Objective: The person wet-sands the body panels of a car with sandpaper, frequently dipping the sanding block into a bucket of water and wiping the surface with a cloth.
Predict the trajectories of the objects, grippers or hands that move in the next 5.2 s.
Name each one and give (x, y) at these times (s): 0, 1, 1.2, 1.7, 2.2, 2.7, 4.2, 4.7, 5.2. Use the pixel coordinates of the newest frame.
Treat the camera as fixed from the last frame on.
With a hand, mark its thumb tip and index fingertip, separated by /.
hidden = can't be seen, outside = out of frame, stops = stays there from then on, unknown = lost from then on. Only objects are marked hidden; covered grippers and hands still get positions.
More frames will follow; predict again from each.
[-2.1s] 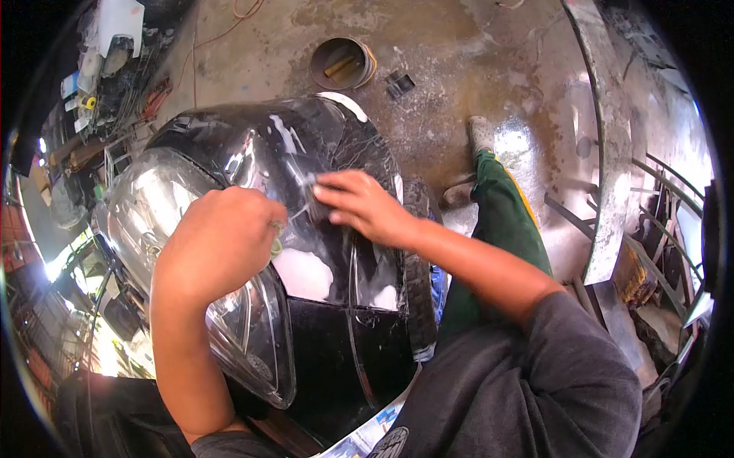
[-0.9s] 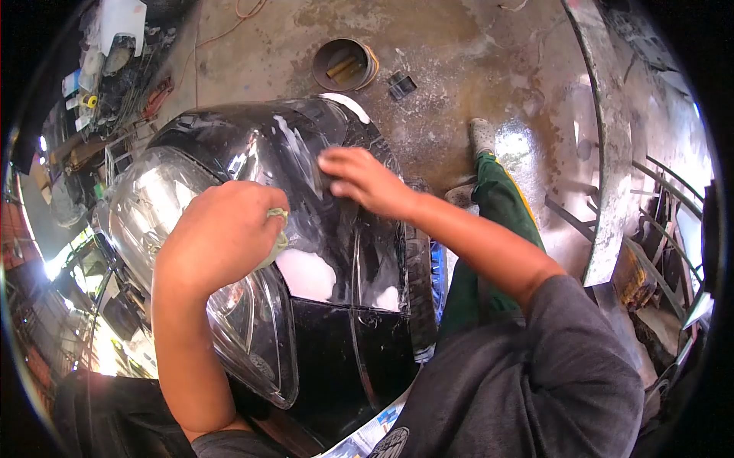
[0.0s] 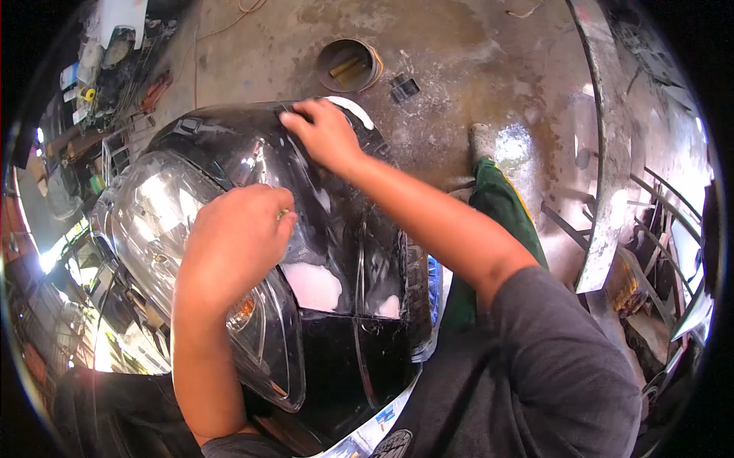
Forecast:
black sanding block: (300, 116) (280, 122) (267, 99) (257, 136) (285, 114) (288, 125) (338, 257) (336, 220) (344, 234)
light green cloth: (282, 214) hidden hidden hidden hidden hidden (304, 236) (312, 260) (308, 252)
left hand: (287, 217)/(280, 215) (289, 223)/(282, 220) (289, 224)/(282, 220) (291, 221)/(283, 220) (289, 224)/(283, 220) (289, 216)/(282, 216) (293, 277)/(297, 259) (301, 266)/(298, 262) (305, 260)/(297, 254)
right hand: (287, 120)/(298, 110) (279, 127)/(290, 117) (265, 101)/(277, 95) (262, 139)/(266, 120) (282, 121)/(290, 109) (288, 136)/(296, 119) (331, 241)/(342, 215) (331, 194)/(344, 184) (333, 196)/(347, 181)

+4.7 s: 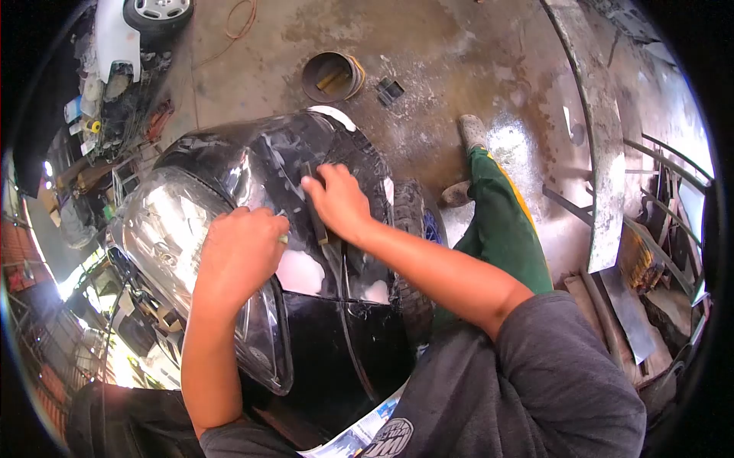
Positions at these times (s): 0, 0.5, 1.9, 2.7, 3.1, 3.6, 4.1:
black sanding block: (314, 210) (323, 222) (280, 90) (497, 26) (504, 36) (491, 55) (446, 81)
light green cloth: (283, 238) (278, 230) (256, 174) hidden hidden hidden (337, 86)
left hand: (274, 244)/(271, 241) (277, 238)/(269, 233) (253, 199)/(261, 175) (242, 187)/(267, 162) (237, 142)/(262, 127) (249, 164)/(273, 159) (336, 72)/(335, 74)
right hand: (305, 185)/(319, 177) (307, 187)/(322, 174) (271, 96)/(282, 94) (480, 3)/(480, 11) (490, 15)/(487, 18) (478, 34)/(479, 41) (446, 68)/(441, 76)

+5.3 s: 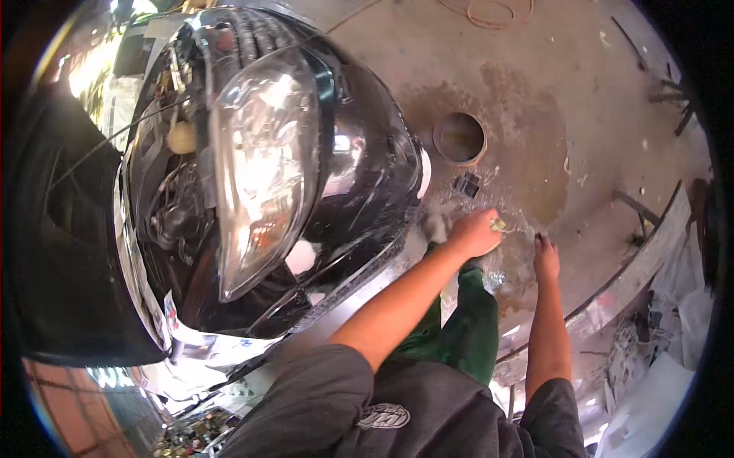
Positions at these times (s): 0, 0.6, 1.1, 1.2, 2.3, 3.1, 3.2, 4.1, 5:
black sanding block: (539, 239) (325, 260) (306, 256) (315, 233) (303, 261) (309, 247) (307, 250) (300, 264) (309, 249)
light green cloth: (498, 226) (273, 265) (268, 266) (270, 270) (267, 287) (266, 273) (269, 270) (262, 277) (264, 274)
left hand: (498, 234)/(493, 218) (267, 280)/(275, 261) (259, 274)/(270, 275) (260, 277)/(269, 276) (264, 299)/(267, 294) (260, 282)/(262, 278) (261, 281)/(260, 281) (261, 287)/(266, 286) (264, 283)/(267, 282)
right hand: (537, 240)/(540, 236) (322, 273)/(331, 250) (306, 259)/(307, 248) (311, 246)/(313, 234) (306, 271)/(297, 266) (304, 258)/(302, 251) (299, 262)/(298, 254) (294, 272)/(293, 265) (300, 259)/(303, 252)

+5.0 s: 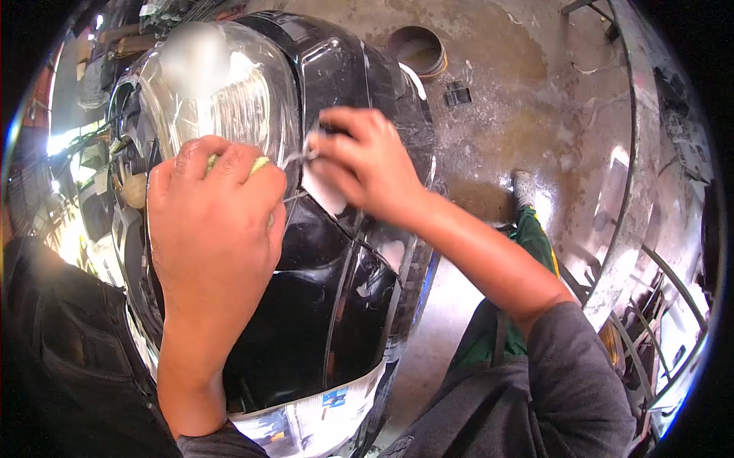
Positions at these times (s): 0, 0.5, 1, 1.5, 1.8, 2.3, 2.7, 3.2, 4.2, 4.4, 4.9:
black sanding block: (325, 135) (332, 164) (322, 123) (330, 165) (329, 163) (332, 125) (351, 167) (332, 130) (372, 166) (328, 99) (450, 101)
light green cloth: (250, 165) (222, 167) (214, 176) (219, 175) (222, 174) (223, 177) (224, 180) (228, 180) (232, 179) (233, 177) (225, 126)
left hand: (263, 195)/(265, 182) (226, 172)/(231, 145) (223, 162)/(227, 143) (227, 156)/(230, 142) (228, 159)/(230, 145) (225, 163)/(230, 145) (228, 164)/(237, 143) (229, 163)/(239, 140) (232, 161)/(239, 140) (237, 161)/(243, 140) (245, 162)/(239, 146)
right hand: (324, 169)/(318, 144) (335, 193)/(326, 169) (325, 161)/(311, 132) (338, 185)/(321, 162) (341, 193)/(323, 171) (335, 161)/(320, 136) (353, 195)/(337, 174) (344, 163)/(322, 141) (373, 193)/(357, 174) (326, 135)/(313, 110) (386, 167)/(327, 101)

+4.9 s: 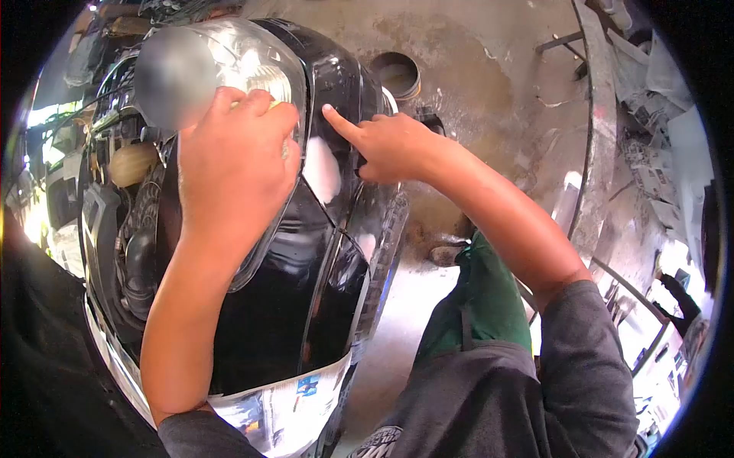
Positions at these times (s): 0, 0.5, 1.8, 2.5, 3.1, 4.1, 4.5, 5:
black sanding block: (429, 120) (430, 179) outside hidden (344, 172) (341, 194) (335, 174) (344, 188)
light green cloth: (273, 106) hidden (556, 24) outside (234, 107) (204, 248) (231, 258) (241, 231)
left hand: (282, 138)/(281, 124) (284, 137)/(283, 125) outside unknown
right hand: (371, 168)/(332, 108) (375, 230)/(329, 175) unknown

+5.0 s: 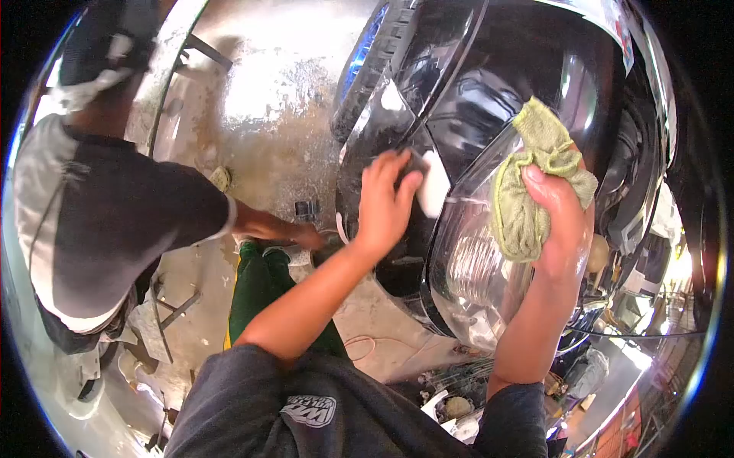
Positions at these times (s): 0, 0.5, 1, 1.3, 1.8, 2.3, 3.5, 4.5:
black sanding block: (411, 167) (403, 202) (418, 168) (416, 166) (417, 204) (424, 159) (423, 166) (427, 189)
left hand: (415, 178)/(405, 156) (415, 201)/(403, 179) (423, 183)/(413, 154) (417, 186)/(410, 158) (422, 212)/(420, 183) (429, 172)/(425, 142) (434, 174)/(425, 147) (440, 201)/(432, 172)
right hand: (529, 168)/(523, 129) (547, 157)/(536, 123) (546, 161)/(532, 128) (543, 159)/(531, 126) (545, 155)/(531, 123) (548, 161)/(537, 123) (548, 167)/(534, 129) (534, 162)/(534, 125)

